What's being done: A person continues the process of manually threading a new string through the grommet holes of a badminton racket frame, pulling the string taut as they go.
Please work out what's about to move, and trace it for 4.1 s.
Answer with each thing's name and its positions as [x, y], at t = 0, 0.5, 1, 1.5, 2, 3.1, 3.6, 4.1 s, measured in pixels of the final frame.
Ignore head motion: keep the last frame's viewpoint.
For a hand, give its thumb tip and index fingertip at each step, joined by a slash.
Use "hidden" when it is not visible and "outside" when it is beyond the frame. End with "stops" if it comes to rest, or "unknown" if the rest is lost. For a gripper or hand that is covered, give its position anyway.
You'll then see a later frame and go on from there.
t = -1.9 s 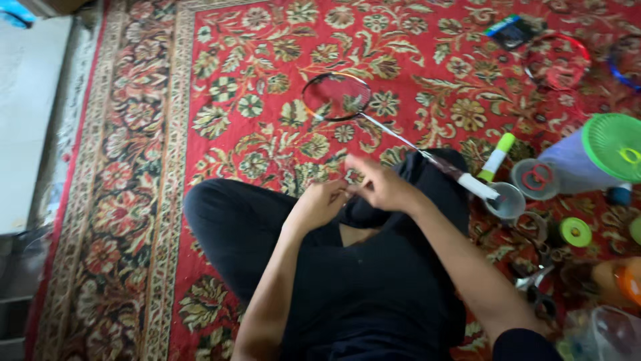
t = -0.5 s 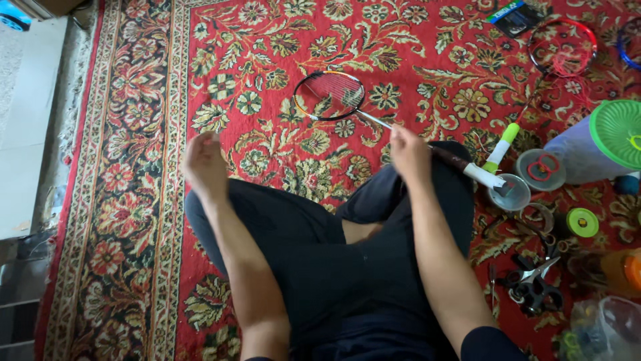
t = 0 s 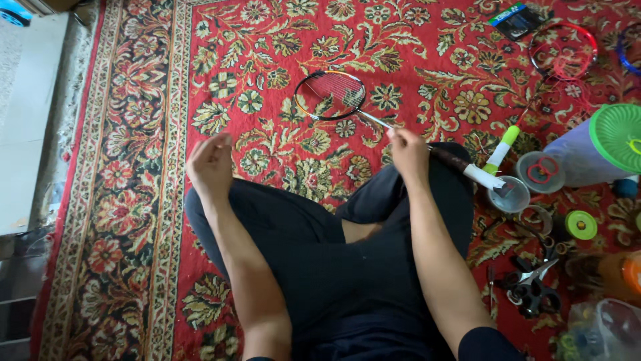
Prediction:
thin dark racket string: [309, 133] [308, 135] [319, 134] [314, 135] [310, 137] [328, 143] stops
left hand: [231, 142]/[229, 136] [230, 146]/[232, 139] [249, 144]/[246, 140] [239, 146]/[240, 139] [251, 151]/[251, 144] [250, 159]/[250, 154] [256, 156]/[256, 151] [270, 167]/[275, 158]
right hand: [388, 133]/[389, 132] [383, 133]/[386, 130] [388, 131]/[388, 130] [385, 134]/[386, 128] [372, 133]/[368, 134] [408, 131]/[410, 134] [391, 136]/[394, 136] [383, 145]/[378, 141]

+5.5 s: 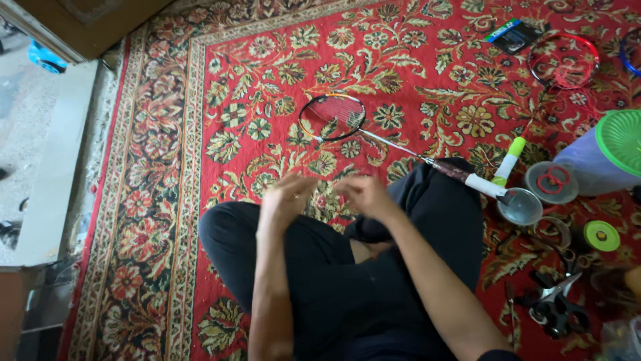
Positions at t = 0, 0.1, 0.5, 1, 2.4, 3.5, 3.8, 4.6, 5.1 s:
thin dark racket string: [327, 183] [281, 173] [318, 179] [248, 205] [303, 181] [326, 185] [326, 176] [341, 180] [332, 185]
left hand: [314, 187]/[319, 182] [275, 182]/[278, 173] [312, 185]/[317, 182] [190, 184]/[189, 182] [301, 184]/[302, 177] [321, 191]/[319, 187] [292, 185]/[290, 186] [340, 194]/[342, 189] [323, 180]/[332, 177]
right hand: [340, 194]/[334, 191] [375, 167]/[377, 158] [327, 198]/[322, 183] [321, 220]/[319, 214] [347, 169]/[355, 149] [339, 183]/[339, 164] [363, 170]/[359, 171] [352, 175]/[348, 178] [339, 191]/[337, 191]

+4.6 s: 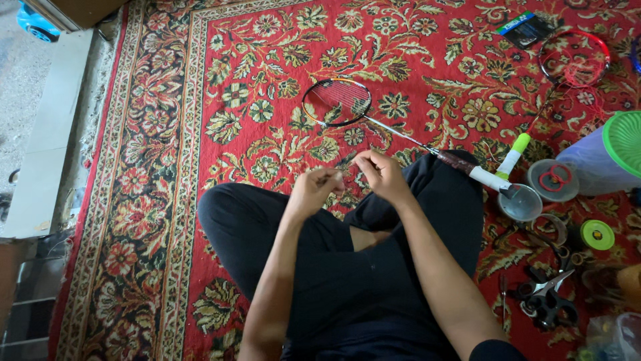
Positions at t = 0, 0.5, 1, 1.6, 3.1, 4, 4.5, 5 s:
thin dark racket string: [347, 165] [336, 170] [352, 173] [349, 177] [349, 179] [348, 157] [358, 173] [318, 149]
left hand: [344, 180]/[346, 175] [327, 164]/[336, 162] [347, 175]/[349, 169] [345, 178]/[348, 174] [350, 188]/[349, 187] [277, 168]/[278, 164] [307, 163]/[299, 146] [200, 157]/[197, 159]
right hand: [358, 161]/[353, 164] [343, 176]/[341, 176] [358, 172]/[355, 172] [352, 180]/[349, 181] [350, 182]/[348, 179] [454, 140]/[448, 143] [362, 173]/[358, 172] [438, 136]/[439, 135]

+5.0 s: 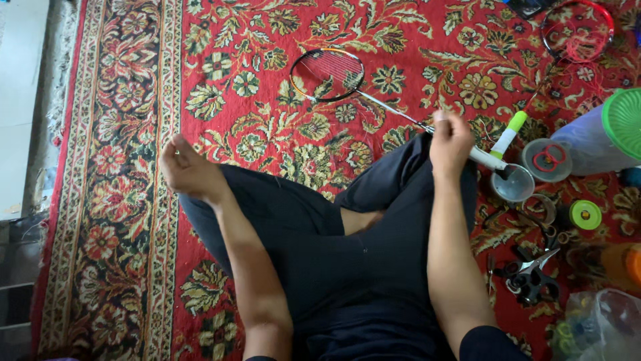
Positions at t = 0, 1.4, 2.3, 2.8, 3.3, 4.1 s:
black and orange badminton racket: [358, 91] [347, 117] [388, 212] [387, 206] [383, 213] [376, 218]
thin dark racket string: [309, 126] [343, 157] [355, 225] [359, 232] [371, 231] [375, 228]
left hand: [178, 135]/[175, 138] [341, 160]/[343, 159] [352, 230]/[355, 235] [356, 237]/[359, 240] [367, 238]/[370, 228] [375, 233]/[376, 225]
right hand: [437, 113]/[437, 112] [410, 150]/[403, 144] [399, 236]/[391, 223] [395, 211]/[390, 212] [390, 223]/[383, 214] [383, 227]/[376, 217]

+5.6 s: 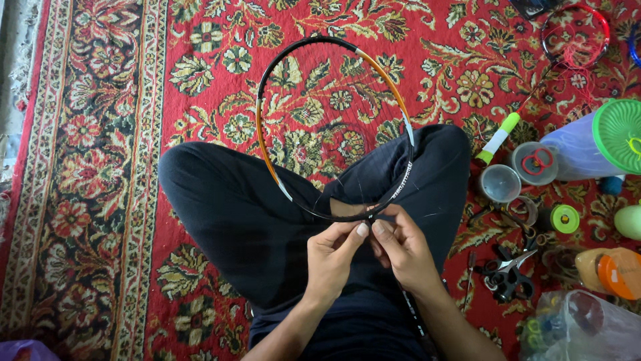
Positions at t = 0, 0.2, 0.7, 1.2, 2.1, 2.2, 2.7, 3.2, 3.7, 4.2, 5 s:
black and orange badminton racket: [369, 214] [368, 214] [369, 214] [369, 217] [383, 250] [383, 249] [381, 249] [382, 248] [383, 248] [383, 248] [393, 239]
thin dark racket string: [365, 223] [363, 222] [364, 222] [364, 217] [302, 164] [301, 164] [301, 160] [301, 143] [301, 147] [300, 147] [255, 121]
left hand: [365, 229]/[368, 222] [364, 228]/[365, 220] [365, 228]/[366, 219] [368, 223]/[358, 204] [305, 155]/[310, 158] [304, 155]/[308, 156] [306, 150]/[306, 165] [301, 146]/[305, 140] [305, 151]/[307, 157] [304, 151]/[306, 157] [248, 129]/[257, 117]
right hand: [375, 226]/[371, 214] [376, 225]/[371, 213] [374, 226]/[369, 214] [375, 230]/[369, 218] [384, 250]/[374, 249] [384, 250]/[373, 248] [383, 250]/[372, 248] [382, 249]/[371, 247] [384, 250]/[372, 246] [383, 249]/[372, 247] [389, 244]/[378, 242]

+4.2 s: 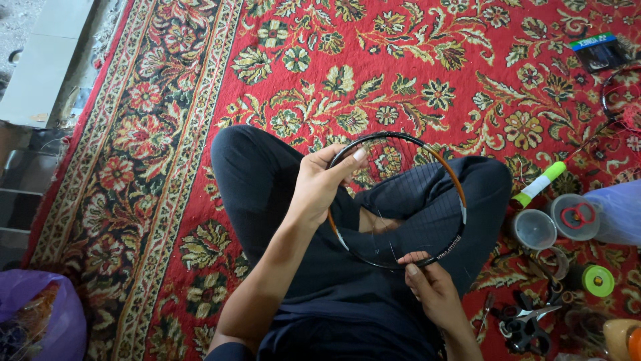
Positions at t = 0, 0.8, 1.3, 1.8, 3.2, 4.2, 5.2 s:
black and orange badminton racket: [416, 264] [423, 260] [420, 260] [420, 260] [421, 250] [415, 237] [450, 212]
thin dark racket string: [361, 149] [325, 117] [351, 124] [353, 125] [352, 151] [396, 224] [352, 206]
left hand: [364, 154]/[363, 160] [317, 123]/[327, 114] [350, 131]/[348, 124] [352, 131]/[349, 126] [359, 150]/[346, 116] [397, 230]/[375, 195] [318, 196]/[332, 204]
right hand: [410, 267]/[399, 262] [417, 263]/[405, 259] [414, 264]/[402, 260] [414, 263]/[402, 261] [412, 253]/[401, 250] [413, 245]/[407, 234] [448, 213]/[439, 201]

